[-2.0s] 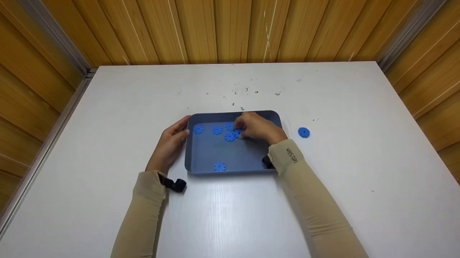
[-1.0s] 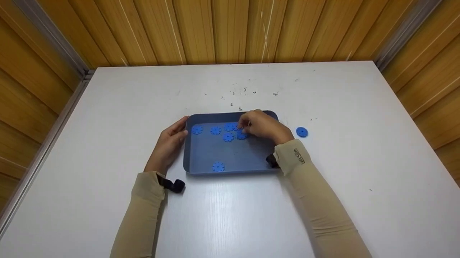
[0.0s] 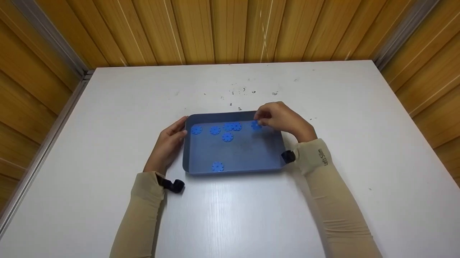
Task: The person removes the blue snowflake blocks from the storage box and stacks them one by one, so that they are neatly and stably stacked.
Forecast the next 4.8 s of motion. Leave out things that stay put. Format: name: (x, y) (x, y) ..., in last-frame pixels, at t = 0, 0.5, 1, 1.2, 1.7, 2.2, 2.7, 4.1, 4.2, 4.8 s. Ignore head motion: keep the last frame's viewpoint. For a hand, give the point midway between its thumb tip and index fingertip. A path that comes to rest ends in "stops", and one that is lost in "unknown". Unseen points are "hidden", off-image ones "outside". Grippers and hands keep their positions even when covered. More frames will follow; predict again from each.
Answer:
blue snowflake block: (257, 125) (269, 123) (280, 124) (285, 125) (293, 128) (301, 130) stops
right hand: (261, 124) (275, 123) (288, 123) (292, 124) (300, 127) (308, 129) (311, 130) (307, 126) (304, 125) (287, 118)

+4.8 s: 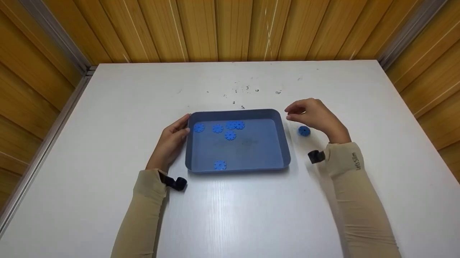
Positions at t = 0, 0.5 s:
right hand: (291, 117) (272, 119)

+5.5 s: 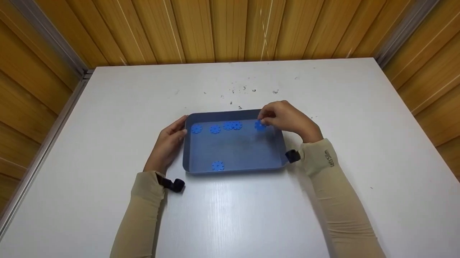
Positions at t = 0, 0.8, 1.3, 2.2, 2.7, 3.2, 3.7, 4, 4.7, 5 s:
blue snowflake block: (260, 125) (276, 123) (285, 124) (300, 129) stops
right hand: (265, 124) (282, 121) (292, 123) (307, 128) (311, 127) (310, 127) (310, 127) (310, 127) (302, 122) (291, 121)

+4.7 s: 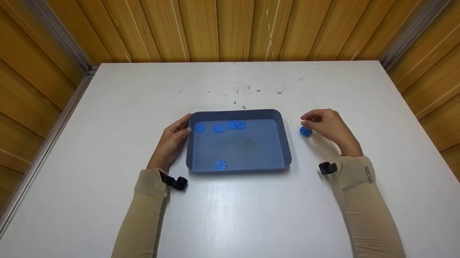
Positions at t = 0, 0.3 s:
right hand: (306, 124) (295, 122)

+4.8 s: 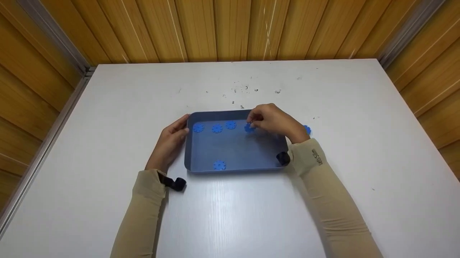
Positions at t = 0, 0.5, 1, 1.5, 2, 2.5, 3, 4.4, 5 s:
blue snowflake block: (249, 128) (262, 122) (278, 121) (290, 123) (300, 126) (304, 127) stops
right hand: (254, 127) (267, 122) (284, 120) (297, 122) (307, 125) (312, 126) (314, 127) (306, 119) (286, 114)

